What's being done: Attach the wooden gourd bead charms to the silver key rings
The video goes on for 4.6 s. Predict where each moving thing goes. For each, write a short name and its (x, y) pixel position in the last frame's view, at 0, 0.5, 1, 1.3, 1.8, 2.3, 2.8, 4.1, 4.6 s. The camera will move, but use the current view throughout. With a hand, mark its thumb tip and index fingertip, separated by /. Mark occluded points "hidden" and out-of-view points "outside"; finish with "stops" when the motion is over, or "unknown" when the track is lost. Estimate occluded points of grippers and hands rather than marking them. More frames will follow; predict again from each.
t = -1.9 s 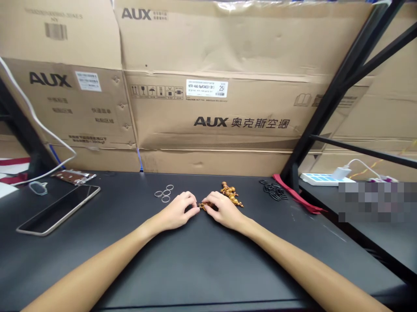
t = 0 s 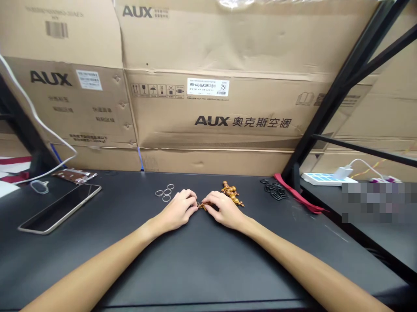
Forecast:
silver key ring: (197, 205) (198, 205) (198, 205) (197, 207) (197, 208) (197, 209) hidden (184, 173) (184, 173)
wooden gourd bead charm: (203, 206) (203, 205) (203, 205) (203, 208) (203, 209) (204, 205) (188, 174) stops
left hand: (197, 207)/(198, 211) (197, 206)/(198, 211) (197, 206)/(198, 211) (199, 211)/(197, 211) (198, 208)/(196, 212) (200, 212)/(195, 214) (196, 207)/(195, 198) stops
right hand: (206, 205)/(202, 206) (207, 204)/(204, 204) (207, 203)/(204, 204) (206, 206)/(202, 207) (205, 208)/(202, 208) (206, 205)/(208, 208) (202, 212)/(200, 197) unknown

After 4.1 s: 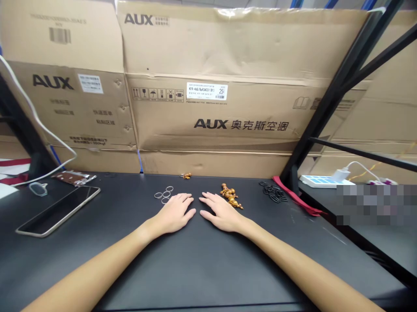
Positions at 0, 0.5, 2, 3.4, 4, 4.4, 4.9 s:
silver key ring: (165, 200) (165, 200) (188, 203) (190, 205) (190, 206) (192, 204) (196, 209)
wooden gourd bead charm: (235, 203) (235, 203) (204, 205) (205, 209) (207, 212) stops
left hand: (195, 210)/(195, 200) (193, 209)/(193, 200) (183, 203)/(190, 204) (190, 205)/(187, 209) (191, 206)/(188, 210) (192, 205)/(191, 209) (197, 208)/(197, 213)

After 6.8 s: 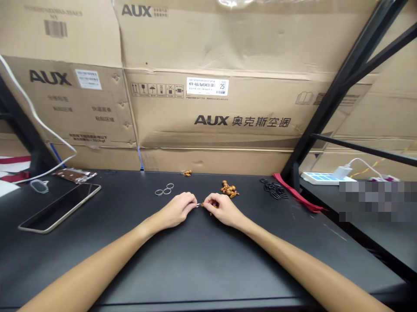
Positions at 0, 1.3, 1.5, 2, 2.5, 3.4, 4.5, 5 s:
silver key ring: (197, 205) (199, 209) (199, 208) (199, 206) (199, 206) (200, 206) (198, 205) (194, 174)
wooden gourd bead charm: (208, 206) (210, 208) (211, 208) (208, 209) (208, 209) (206, 210) (204, 209) (200, 173)
left hand: (195, 203)/(196, 209) (200, 210)/(200, 214) (199, 210)/(198, 213) (199, 208)/(199, 214) (199, 210)/(199, 213) (200, 209)/(200, 214) (198, 209)/(198, 213) (197, 209)/(197, 200)
right hand: (205, 204)/(205, 208) (206, 205)/(207, 209) (207, 207)/(207, 211) (205, 205)/(206, 209) (205, 205)/(205, 209) (205, 203)/(206, 207) (206, 203)/(206, 204) (205, 205)/(202, 197)

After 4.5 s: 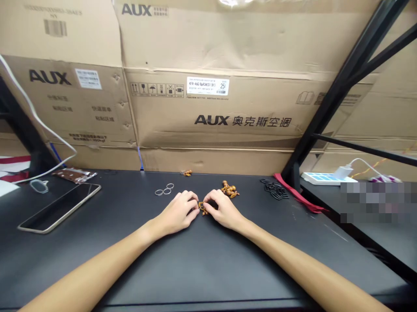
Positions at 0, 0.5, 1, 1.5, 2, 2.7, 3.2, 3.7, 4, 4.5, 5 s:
silver key ring: (198, 205) (194, 174) stops
wooden gourd bead charm: (204, 209) (200, 174) stops
silver key ring: (167, 191) (167, 191) (167, 191) (167, 191) (166, 191) (185, 194) (194, 199) (194, 203) (193, 205) (195, 204) (197, 203)
left hand: (199, 209)/(198, 213) (197, 209)/(197, 201) (193, 205)/(193, 197) (193, 205)/(193, 196) (195, 206)/(188, 195) (195, 206)/(193, 200) (193, 205)/(199, 201) (193, 204)/(196, 207) (193, 204)/(194, 209) (195, 202)/(196, 207) (198, 201)/(199, 207)
right hand: (206, 203)/(206, 204) (206, 206)/(202, 198) (203, 209)/(202, 196) (203, 209)/(202, 196) (203, 209)/(202, 196) (221, 197)/(218, 193) (213, 204)/(204, 198) (212, 202)/(207, 201) (210, 203)/(206, 203) (206, 204)/(206, 207) (205, 207)/(206, 210)

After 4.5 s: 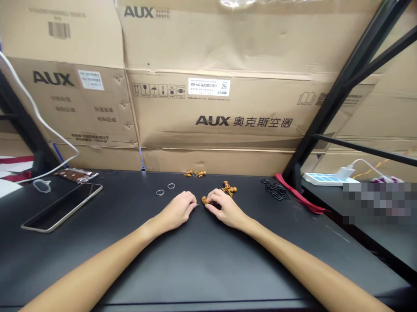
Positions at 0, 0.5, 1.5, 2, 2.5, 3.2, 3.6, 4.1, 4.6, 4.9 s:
silver key ring: (196, 205) (199, 203) (201, 207) (200, 207) (200, 207) (201, 207) (201, 207) (201, 206) (199, 208) (194, 180)
wooden gourd bead charm: (207, 201) (205, 203) (206, 203) (205, 204) (204, 206) (204, 206) (204, 206) (204, 206) (211, 203) (197, 175)
left hand: (197, 202)/(197, 208) (199, 201)/(200, 207) (201, 205)/(201, 211) (202, 208)/(200, 212) (201, 208)/(200, 213) (202, 208)/(201, 212) (202, 208)/(201, 212) (202, 207)/(201, 213) (201, 212)/(196, 214) (199, 209)/(200, 199)
right hand: (207, 204)/(208, 207) (206, 207)/(207, 210) (206, 205)/(209, 210) (204, 210)/(206, 213) (205, 208)/(207, 211) (205, 208)/(207, 211) (205, 208)/(207, 211) (205, 208)/(206, 211) (207, 205)/(212, 211) (204, 210)/(202, 198)

